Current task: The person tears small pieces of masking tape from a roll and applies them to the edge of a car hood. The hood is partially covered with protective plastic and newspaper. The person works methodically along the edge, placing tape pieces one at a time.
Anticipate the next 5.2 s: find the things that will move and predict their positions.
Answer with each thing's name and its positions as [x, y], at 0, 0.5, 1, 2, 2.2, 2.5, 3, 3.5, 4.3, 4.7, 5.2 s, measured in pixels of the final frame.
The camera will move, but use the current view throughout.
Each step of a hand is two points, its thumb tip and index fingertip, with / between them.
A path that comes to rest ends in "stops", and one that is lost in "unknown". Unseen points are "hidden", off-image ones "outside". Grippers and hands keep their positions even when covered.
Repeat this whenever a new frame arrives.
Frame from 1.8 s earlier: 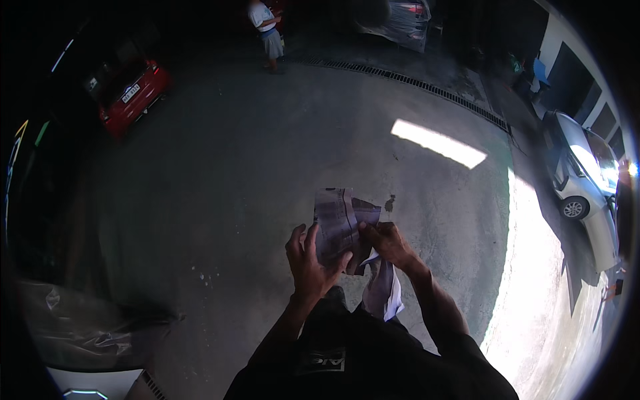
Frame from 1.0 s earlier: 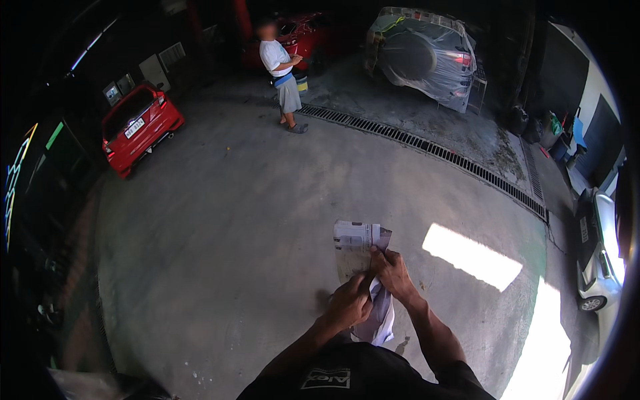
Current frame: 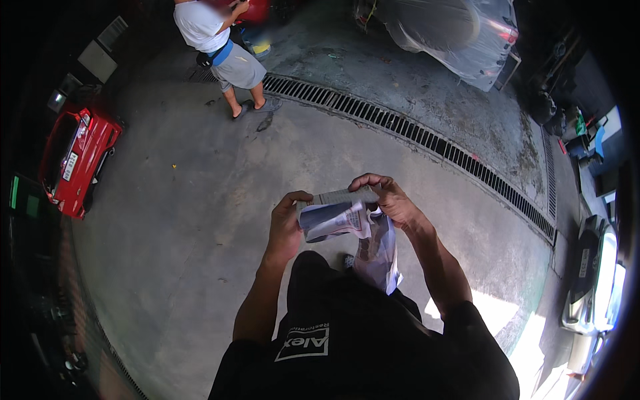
folded newspaper piece: [335, 215] [298, 66] [312, 19] outside outside outside outside outside outside outside outside
crumpled bunch of newspaper: [378, 255] [325, 83] [327, 29] outside outside outside outside outside outside outside outside
left hand: [303, 203]/[310, 196] [282, 69]/[283, 70] [300, 25]/[300, 28] outside outside outside outside outside outside outside outside
right hand: [361, 189]/[352, 191] [318, 44]/[313, 55] [317, 11]/[321, 17] outside outside outside outside outside outside outside outside

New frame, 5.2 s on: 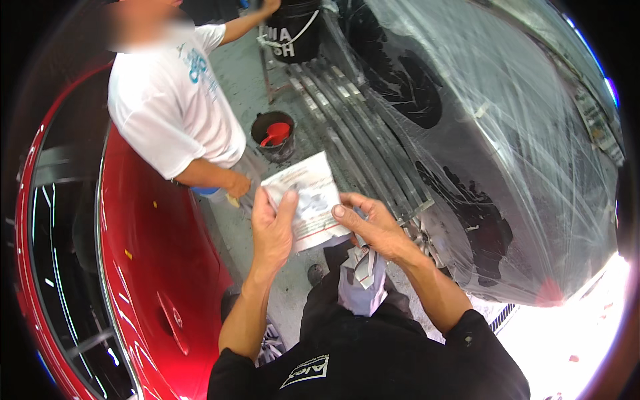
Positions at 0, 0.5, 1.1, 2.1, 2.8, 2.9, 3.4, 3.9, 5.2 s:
folded newspaper piece: [303, 201] [336, 71] [366, 22] outside hidden hidden hidden hidden outside
crumpled bunch of newspaper: [362, 280] [378, 150] [396, 40] outside hidden hidden hidden hidden hidden
left hand: [292, 192]/[289, 182] [314, 81]/[308, 67] [355, 10]/[358, 19] outside unknown
right hand: [334, 210]/[331, 205] [368, 69]/[358, 69] [377, 24]/[371, 23] outside unknown

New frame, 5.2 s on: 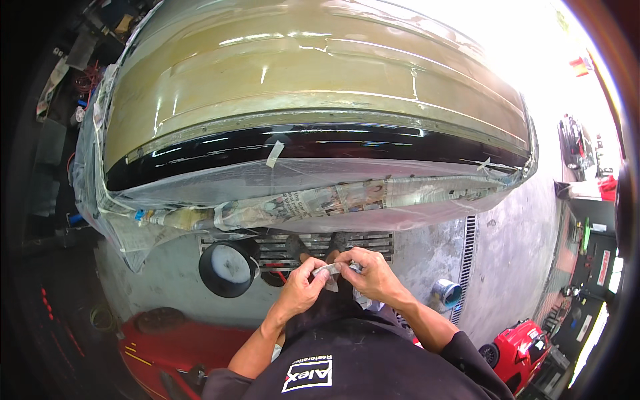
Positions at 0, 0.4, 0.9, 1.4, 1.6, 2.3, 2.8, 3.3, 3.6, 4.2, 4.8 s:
folded newspaper piece: [329, 272] [340, 255] [320, 255] [258, 258] [246, 257] [225, 225] [222, 218] [249, 218] [281, 240] [313, 242] [314, 240]
crumpled bunch of newspaper: [367, 298] [364, 257] [336, 258] [288, 281] [273, 277] [224, 257] [250, 256] [274, 270] [316, 281] [345, 295] [336, 286]
left hand: [327, 273]/[327, 271] [341, 259]/[341, 255] [315, 259]/[313, 257] [253, 259]/[255, 261] [241, 255]/[244, 257] [226, 229]/[223, 226] [219, 218]/[219, 212] [243, 221]/[244, 216] [275, 240]/[277, 238] [310, 241]/[311, 237] [310, 237]/[310, 236]
right hand: [340, 267]/[338, 262] [349, 257]/[350, 251] [324, 257]/[324, 253] [265, 260]/[268, 260] [252, 256]/[255, 255] [226, 223]/[230, 229] [283, 204]/[277, 212] [261, 227]/[257, 221] [288, 241]/[289, 238] [321, 239]/[313, 242] [324, 240]/[318, 244]

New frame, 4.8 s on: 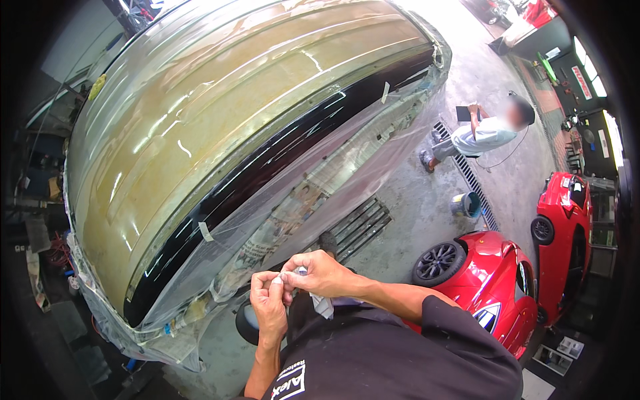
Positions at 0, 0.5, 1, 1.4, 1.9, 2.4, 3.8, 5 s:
folded newspaper piece: [280, 278] [285, 282] [271, 275] [261, 284] [244, 292] [237, 311] [213, 333] [201, 323]
crumpled bunch of newspaper: [323, 303] [338, 303] [302, 305] [289, 307] [279, 312] [256, 315] [226, 348] [213, 332]
left hand: [277, 278]/[277, 276] [281, 283]/[281, 280] [269, 282]/[266, 272] [260, 288]/[256, 283] [247, 299]/[243, 291] [237, 313]/[234, 307] [217, 341]/[204, 336] [201, 329]/[200, 320]
right hand: [284, 275]/[286, 279] [285, 278]/[286, 280] [273, 279]/[272, 278] [270, 287]/[262, 281] [256, 296]/[246, 289] [243, 310]/[238, 305] [213, 335]/[220, 334] [206, 325]/[195, 319]

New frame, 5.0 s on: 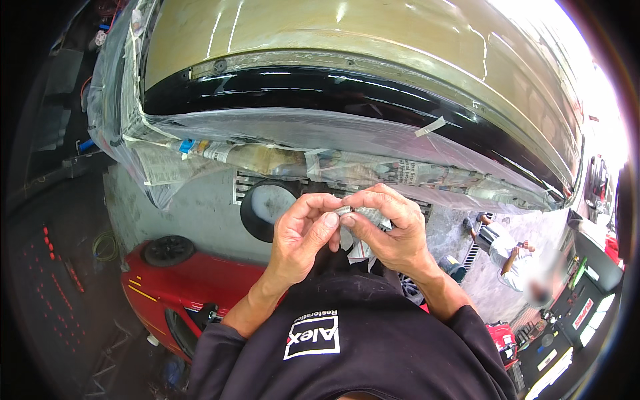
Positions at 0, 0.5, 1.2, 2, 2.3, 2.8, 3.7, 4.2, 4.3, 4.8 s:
folded newspaper piece: [343, 211] [373, 221] [425, 245] [445, 224] [456, 213] [492, 219] [489, 233] [475, 242] [478, 248] [469, 214]
crumpled bunch of newspaper: [361, 240] [390, 264] [443, 282] [441, 280] [447, 271] [475, 281] [473, 287] [479, 280] [479, 280] [467, 278]
left hand: [332, 218]/[337, 204] [370, 233]/[373, 213] [418, 250]/[422, 244] [438, 233]/[441, 225] [445, 223]/[444, 221] [477, 232]/[481, 221] [477, 248]/[484, 243] [455, 252]/[471, 250] [459, 255]/[473, 252] [467, 214]/[468, 206]
right hand: [347, 220]/[346, 202] [379, 232]/[378, 213] [432, 253]/[436, 242] [454, 236]/[449, 223] [458, 230]/[459, 220] [485, 242]/[494, 236] [484, 250]/[494, 242] [481, 250]/[496, 235] [477, 253]/[487, 239] [483, 241]/[488, 223]

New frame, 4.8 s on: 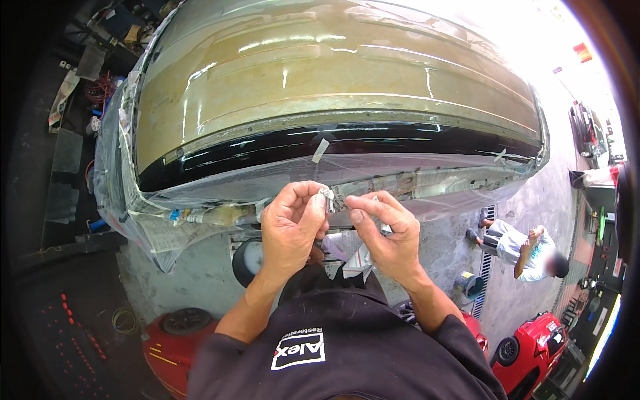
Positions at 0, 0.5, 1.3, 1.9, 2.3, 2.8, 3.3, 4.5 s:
folded newspaper piece: [327, 197] [337, 196] [332, 195] [335, 208] [335, 203] [342, 209] [341, 222] [271, 220]
crumpled bunch of newspaper: [352, 252] [358, 247] [355, 255] [357, 257] [351, 259] [363, 260] [376, 211] [287, 248]
left hand: [320, 197]/[326, 192] [331, 210]/[324, 191] [326, 199]/[321, 194] [331, 224]/[325, 212] [330, 212]/[320, 207] [335, 213]/[335, 202] [324, 225]/[333, 222] [274, 226]/[273, 214]
right hand: [353, 215]/[348, 197] [348, 208]/[346, 198] [345, 212]/[339, 197] [347, 221]/[346, 208] [346, 215]/[346, 205] [352, 220]/[352, 213] [352, 235]/[350, 226] [278, 217]/[277, 213]

